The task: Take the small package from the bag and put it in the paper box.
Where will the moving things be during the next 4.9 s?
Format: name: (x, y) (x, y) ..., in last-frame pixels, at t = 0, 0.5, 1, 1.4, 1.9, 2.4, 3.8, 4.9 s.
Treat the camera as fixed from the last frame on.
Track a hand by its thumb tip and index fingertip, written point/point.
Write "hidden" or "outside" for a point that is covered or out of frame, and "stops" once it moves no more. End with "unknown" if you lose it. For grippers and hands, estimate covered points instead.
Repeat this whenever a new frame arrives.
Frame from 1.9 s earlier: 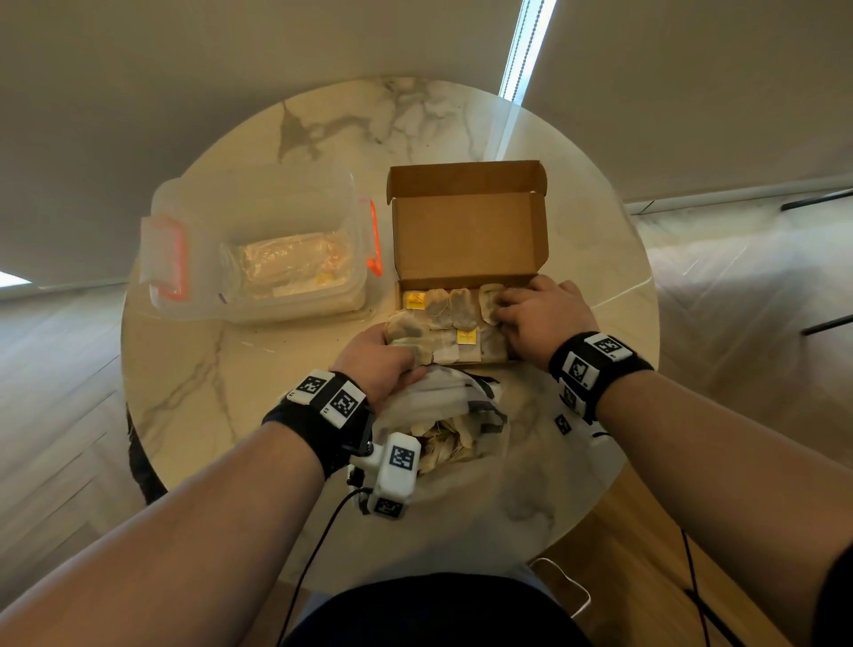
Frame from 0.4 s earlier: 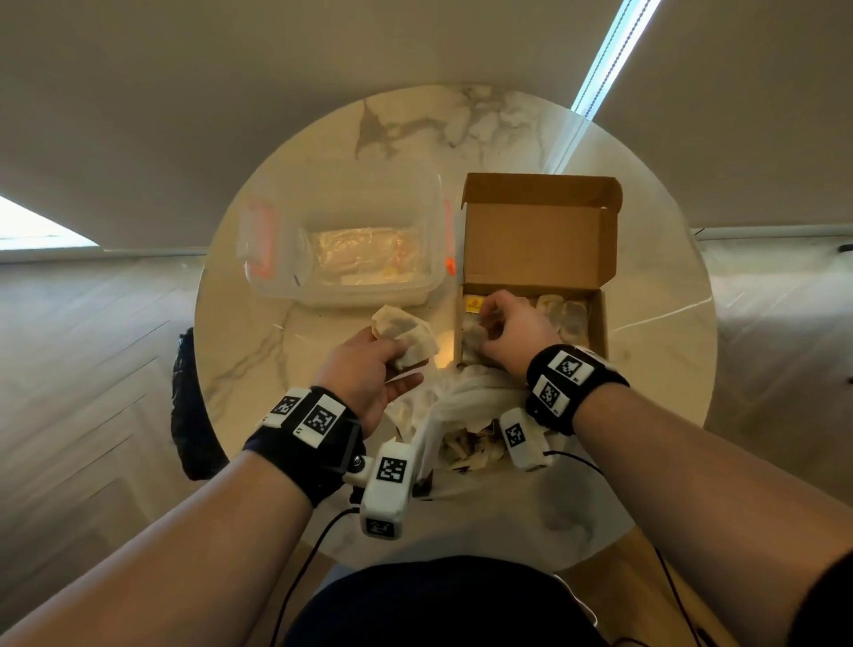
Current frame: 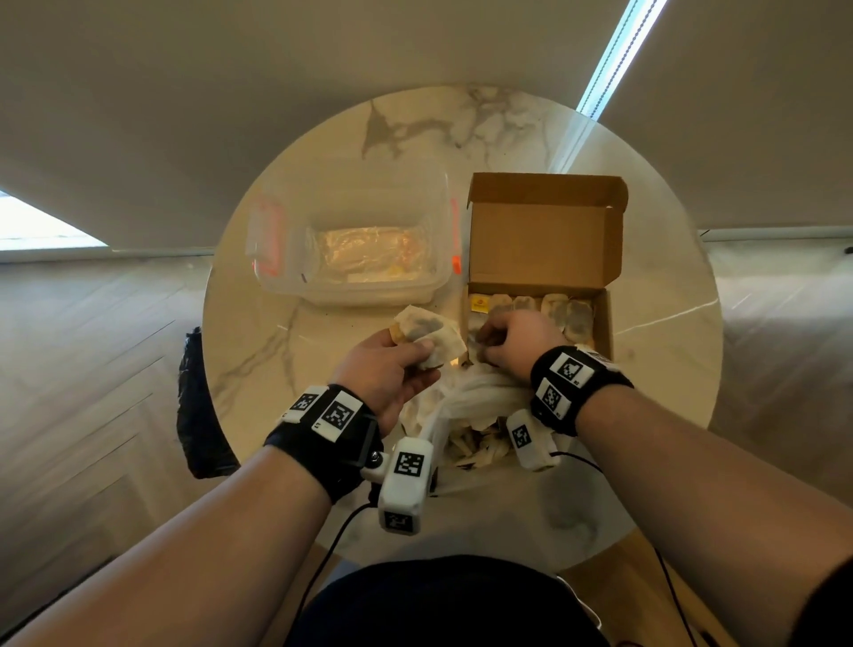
small bunch of tea bags: (429, 335) (465, 320) (411, 343) (409, 347) (419, 346) (446, 330) (477, 317) (489, 321)
left hand: (429, 348)/(430, 333) (456, 310)/(468, 316) (410, 334)/(412, 333) (411, 345)/(411, 342) (422, 348)/(423, 343) (440, 330)/(445, 326) (465, 317)/(471, 321) (463, 354)/(473, 326)
right hand: (480, 349)/(479, 339) (491, 341)/(500, 338) (495, 306)/(501, 288) (483, 309)/(491, 300) (487, 313)/(474, 313) (478, 295)/(480, 307) (498, 318)/(508, 323) (504, 316)/(498, 308)

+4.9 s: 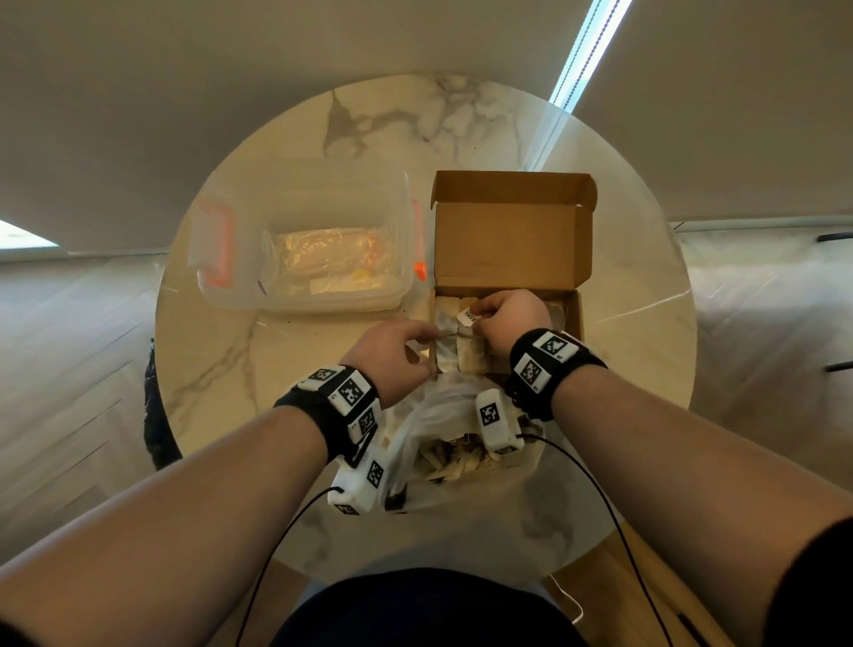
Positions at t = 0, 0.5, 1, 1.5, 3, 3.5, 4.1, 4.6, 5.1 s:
white plastic bag: (450, 440) (456, 442) (440, 442) (420, 445) (457, 453) stops
handful of tea bags: hidden hidden hidden hidden (456, 410) (449, 341) (410, 353) (424, 352) (475, 339)
tea bag: hidden hidden hidden hidden hidden (555, 362) (507, 333) (497, 336) hidden
left hand: (432, 363)/(443, 333) (416, 460)/(435, 430) (402, 464)/(417, 414) (359, 471)/(383, 400) (462, 427)/(481, 395) (464, 362)/(464, 335) (421, 366)/(412, 341) (425, 366)/(424, 336) (487, 348)/(488, 327)
right hand: (476, 320)/(470, 311) (512, 424)/(503, 421) (478, 474)/(466, 459) (452, 481)/(453, 482) (452, 471)/(476, 389) (570, 359)/(577, 351) (503, 361)/(503, 328) (501, 351)/(498, 339) (511, 370)/(515, 349)

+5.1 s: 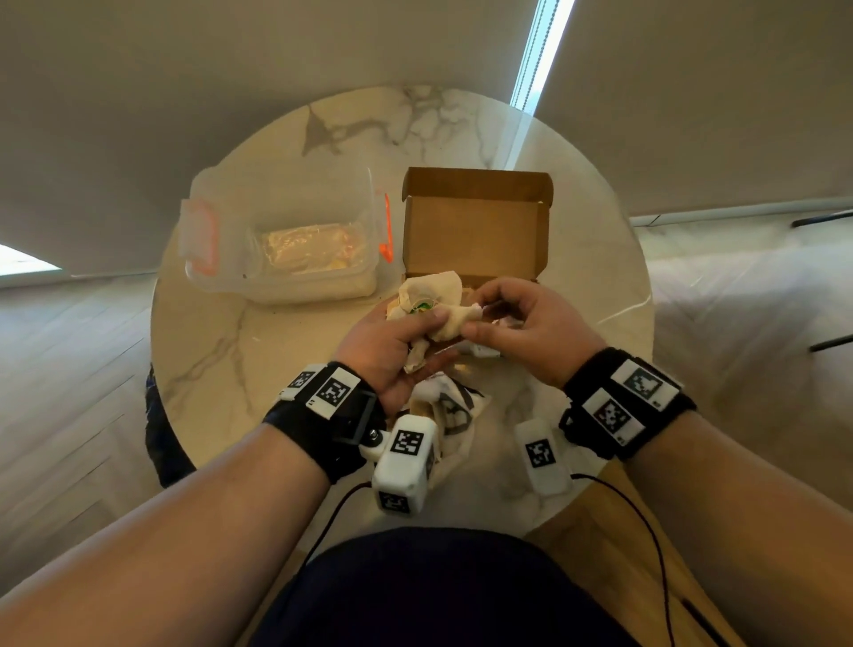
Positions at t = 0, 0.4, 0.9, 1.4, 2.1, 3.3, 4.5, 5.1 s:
handful of tea bags: (431, 304) (394, 304) (398, 305) (333, 289) (427, 306) (398, 329) (449, 328) (438, 311)
tea bag with green and red tag: hidden hidden hidden hidden hidden hidden (485, 314) (494, 331)
left hand: (442, 312)/(445, 295) (399, 304)/(411, 302) (407, 313)/(413, 298) (348, 289)/(352, 278) (441, 318)/(432, 304) (396, 322)/(399, 317) (473, 310)/(471, 310) (452, 313)/(447, 294)
right hand: (462, 328)/(467, 311) (519, 315)/(522, 303) (414, 348)/(402, 297) (470, 320)/(458, 312) (458, 318)/(459, 297) (490, 340)/(494, 338) (503, 331)/(498, 319) (500, 333)/(487, 333)

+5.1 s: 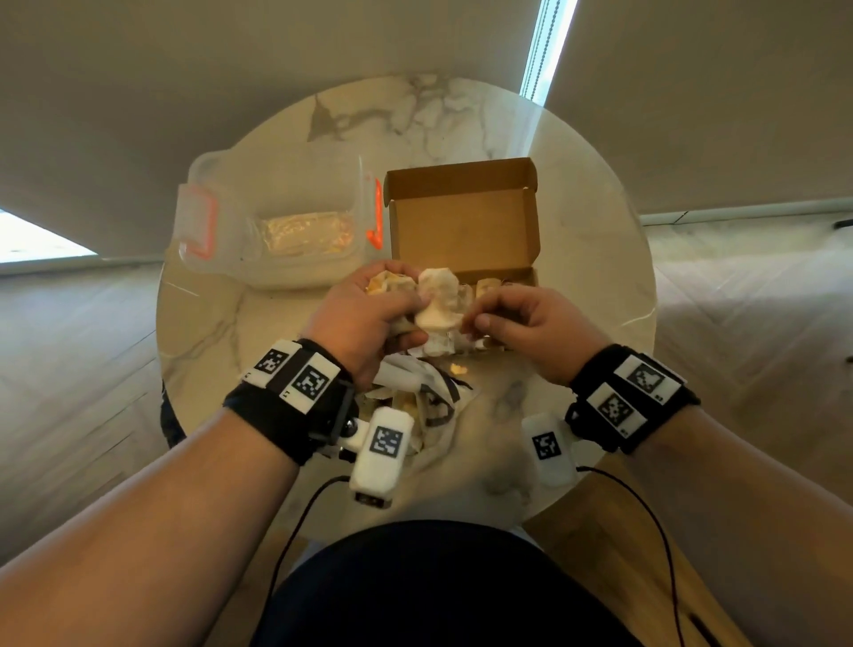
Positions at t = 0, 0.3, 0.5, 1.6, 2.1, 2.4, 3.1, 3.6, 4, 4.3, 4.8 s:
handful of tea bags: (413, 296) (419, 304) (449, 309) (429, 328) (417, 334) (443, 321) (443, 302) (448, 333) (442, 344) (446, 335) (441, 288)
left hand: (428, 299)/(423, 279) (431, 302)/(428, 285) (464, 312)/(461, 296) (443, 327)/(440, 309) (424, 341)/(425, 318) (443, 312)/(453, 306) (434, 291)/(442, 280) (442, 333)/(445, 319) (441, 348)/(444, 331) (445, 337)/(446, 320) (453, 292)/(441, 282)
right hand: (479, 321)/(466, 321) (510, 315)/(496, 311) (513, 285)/(506, 279) (531, 312)/(527, 304) (518, 326)/(523, 320) (494, 303)/(497, 304) (474, 319)/(478, 307) (526, 272)/(526, 275) (512, 313)/(518, 315) (514, 294)/(511, 299) (466, 297)/(476, 294)

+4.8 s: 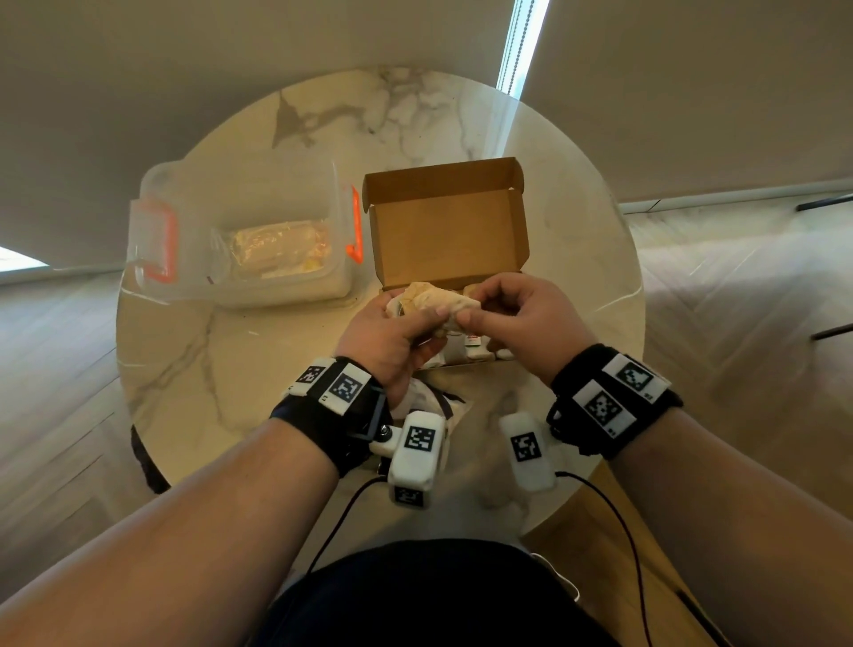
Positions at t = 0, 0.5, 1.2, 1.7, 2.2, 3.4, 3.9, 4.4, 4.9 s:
white plastic bag: (433, 407) (433, 407) (433, 407) (433, 407) (433, 407) (433, 407) (433, 407) (378, 432) (373, 420)
handful of tea bags: (429, 304) (414, 332) (413, 343) (416, 313) (378, 319) (397, 323) (401, 317) stops
tea bag: hidden hidden hidden hidden (454, 306) (442, 312) (427, 311) stops
left hand: (442, 308)/(428, 295) (423, 341)/(415, 321) (410, 356)/(415, 339) (430, 329)/(420, 314) (372, 322)/(376, 312) (396, 345)/(396, 311) (395, 345)/(395, 312) (332, 418)/(346, 410) (307, 439)/(328, 385)
right hand: (458, 315)/(468, 310) (494, 307)/(492, 293) (482, 304)/(480, 299) (434, 322)/(443, 311) (465, 307)/(462, 302) (448, 316)/(447, 306) (428, 316)/(426, 304) (441, 347)/(438, 343) (338, 458)/(327, 423)

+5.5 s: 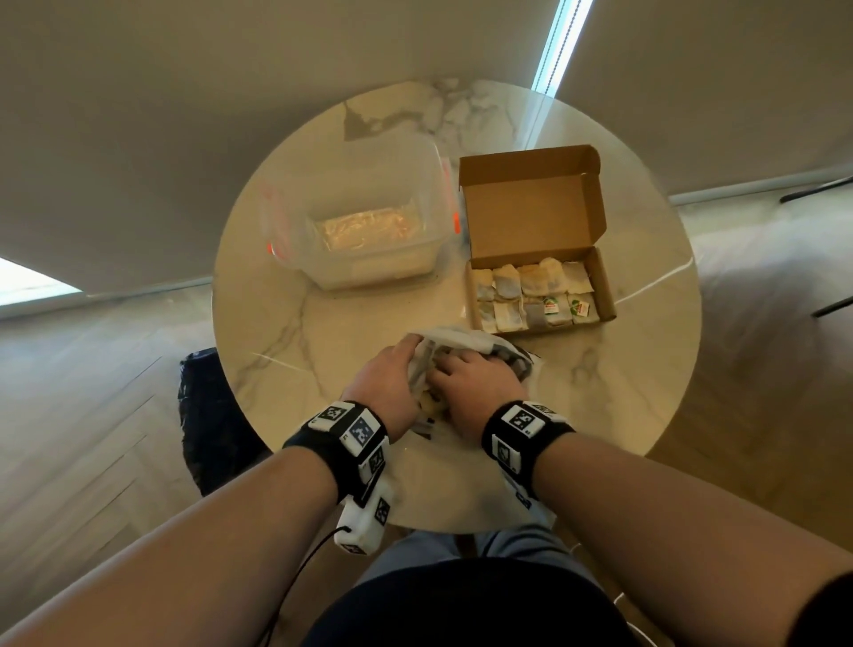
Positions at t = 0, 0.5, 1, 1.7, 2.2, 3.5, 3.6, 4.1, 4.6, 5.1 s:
white plastic bag: (460, 374) (459, 390) (456, 403) (455, 395) (458, 392) (473, 399) stops
large clump of tea bags: hidden (463, 372) (502, 336) (511, 353) (535, 380) (648, 248) (652, 244) (616, 265) (629, 255) (628, 276)
left hand: (412, 393)/(426, 340) (409, 390)/(417, 345) (422, 339)/(432, 315) (440, 377)/(431, 378) (412, 345)/(420, 348) (469, 333)/(491, 338) (477, 327)/(497, 335) (541, 324)/(522, 331) (525, 312)/(543, 316) (527, 280)/(517, 287)
right hand: (439, 405)/(429, 375) (466, 388)/(465, 361) (497, 354)/(494, 322) (508, 368)/(506, 343) (538, 407)/(534, 380) (669, 240)/(618, 224) (674, 235)/(631, 225) (628, 258)/(586, 255) (644, 249)/(608, 238) (631, 264)/(603, 254)

